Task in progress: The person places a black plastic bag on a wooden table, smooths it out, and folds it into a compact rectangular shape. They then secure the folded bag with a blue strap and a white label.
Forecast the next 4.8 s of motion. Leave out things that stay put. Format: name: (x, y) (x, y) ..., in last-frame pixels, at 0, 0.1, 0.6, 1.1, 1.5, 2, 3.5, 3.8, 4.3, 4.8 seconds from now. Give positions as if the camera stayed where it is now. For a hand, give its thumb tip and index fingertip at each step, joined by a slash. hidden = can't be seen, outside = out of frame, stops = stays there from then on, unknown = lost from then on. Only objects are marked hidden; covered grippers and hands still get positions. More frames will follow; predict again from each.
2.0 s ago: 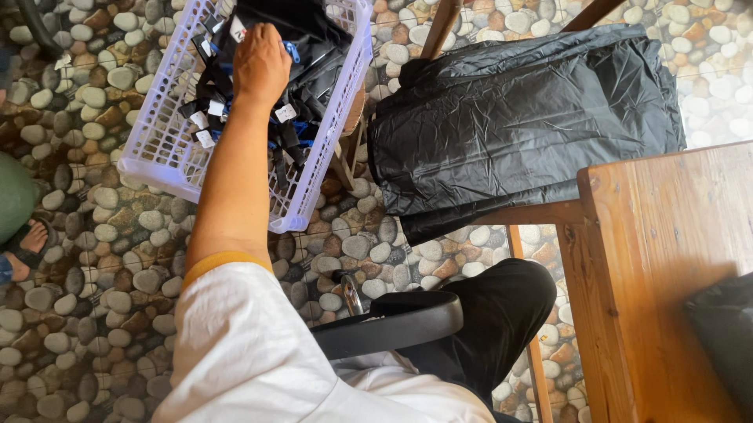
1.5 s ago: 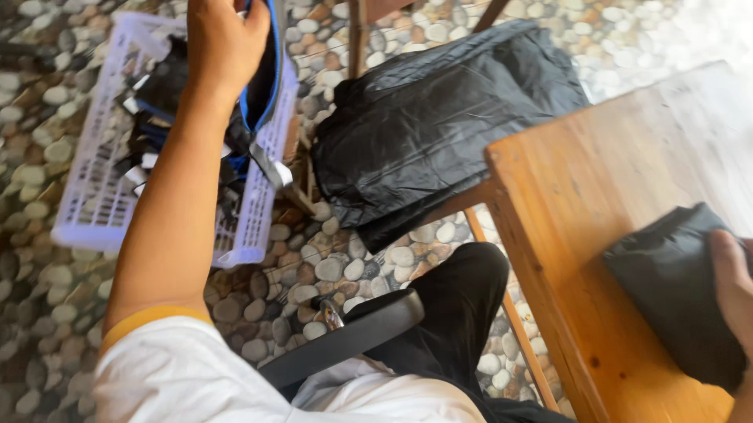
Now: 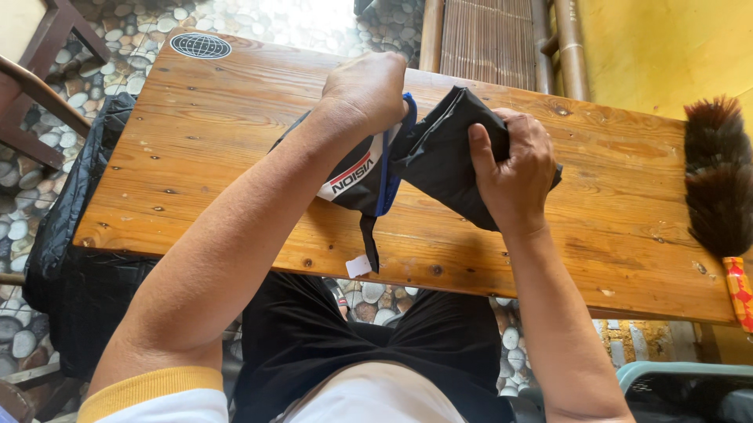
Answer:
black VISION pouch with blue zipper: (351, 165) (357, 164) (349, 133) (345, 106) (346, 109) (338, 94) (328, 116) (336, 83) (333, 73) (376, 57)
folded black plastic bag: (468, 159) (472, 154) (468, 153) (460, 158) (464, 156) (459, 150) (442, 159) (442, 160) (445, 162) (454, 167)
left hand: (389, 102)/(394, 88) (399, 103)/(393, 92) (426, 88)/(417, 88) (430, 94)/(429, 90) (423, 98)/(426, 93) (429, 96)/(422, 105) (411, 103)/(423, 90) (412, 120)/(414, 106) (424, 126)/(430, 111) (429, 113)/(431, 91)
right hand: (477, 128)/(498, 123) (475, 124)/(500, 122) (446, 134)/(481, 120) (433, 138)/(464, 122) (435, 139)/(464, 118) (445, 134)/(480, 118) (408, 152)/(439, 127) (405, 145)/(439, 111) (419, 133)/(445, 84) (454, 121)/(472, 91)

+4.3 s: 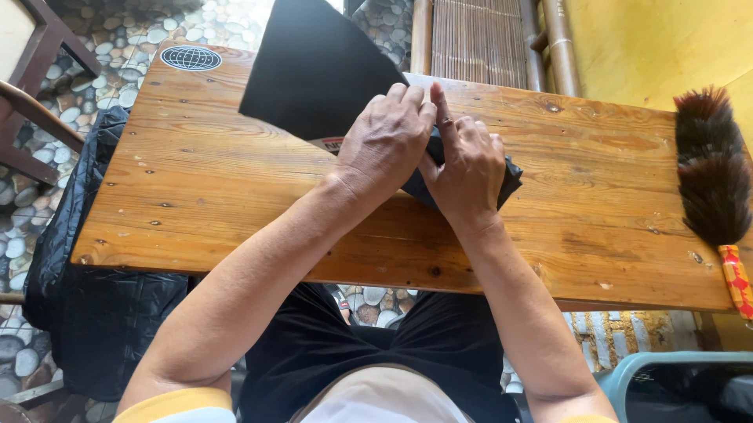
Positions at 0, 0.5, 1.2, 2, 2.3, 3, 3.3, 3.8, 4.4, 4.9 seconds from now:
black VISION pouch with blue zipper: (324, 80) (365, 63) (415, 77) (493, 120) (501, 164) (427, 129) (425, 128) (427, 135) (427, 135) (429, 141)
folded black plastic bag: (438, 165) (447, 169) (450, 179) (477, 220) (468, 207) (447, 178) (458, 175) (476, 173) (471, 173) (484, 160)
left hand: (417, 129)/(422, 114) (421, 117)/(421, 95) (444, 145)/(408, 114) (487, 201)/(457, 160) (478, 239)/(451, 190) (436, 144)/(407, 163) (443, 145)/(416, 165) (451, 172)/(416, 179) (443, 171)/(418, 177) (465, 190)/(438, 189)
right hand: (412, 136)/(435, 87) (446, 123)/(462, 92) (489, 123)/(498, 104) (521, 178)/(529, 167) (493, 234)/(511, 181) (478, 148)/(475, 148) (464, 161)/(482, 150) (444, 177)/(484, 163) (449, 172)/(470, 158) (452, 160)/(482, 138)

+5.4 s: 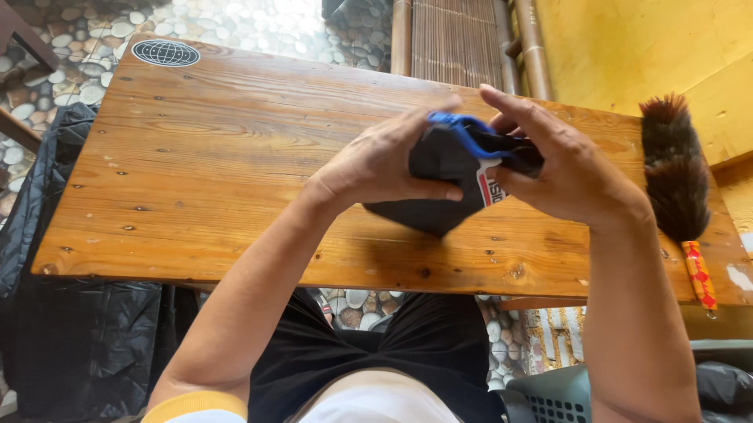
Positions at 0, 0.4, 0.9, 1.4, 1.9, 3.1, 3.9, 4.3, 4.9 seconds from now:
black VISION pouch with blue zipper: (453, 174) (449, 186) (450, 190) (445, 199) (447, 205) (433, 211) (432, 201) (426, 186) (426, 190)
folded black plastic bag: (494, 143) (462, 148) (461, 150) (452, 154) hidden hidden hidden (466, 146) (467, 154)
left hand: (455, 199)/(457, 100) (459, 184)/(459, 131) (458, 194)/(454, 151) (446, 173)/(449, 158) (449, 178)/(453, 161) (424, 172)/(408, 184) (402, 162)/(402, 158) (381, 147)/(385, 140) (380, 157)/(385, 149)
right hand: (495, 172)/(485, 93) (476, 181)/(482, 149) (458, 181)/(463, 174) (465, 184)/(470, 174) (462, 184)/(462, 173) (391, 148)/(409, 152) (463, 147)/(473, 151) (487, 178)/(487, 167) (437, 205)/(457, 160)

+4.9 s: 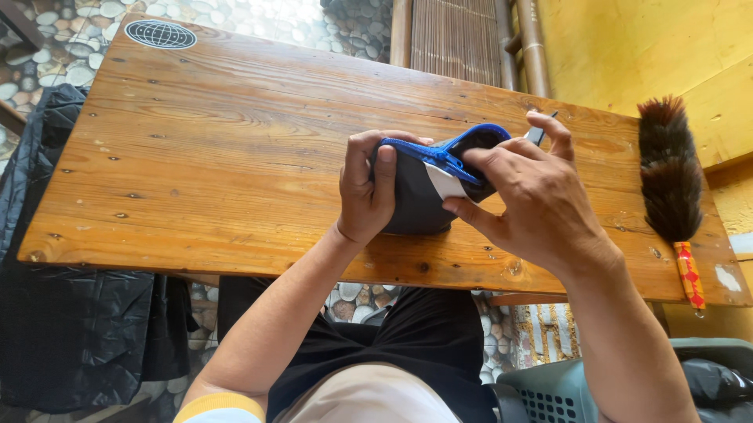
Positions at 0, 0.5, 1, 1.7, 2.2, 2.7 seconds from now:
left hand: (388, 150)/(393, 143) (382, 152)/(387, 143) (376, 151)/(383, 145) (441, 193)/(442, 158) (437, 195)/(443, 163) (440, 189)/(442, 160)
right hand: (443, 201)/(464, 156) (439, 201)/(457, 175) (465, 176)/(464, 170) (467, 178)/(469, 164) (467, 182)/(467, 174) (469, 185)/(461, 174)

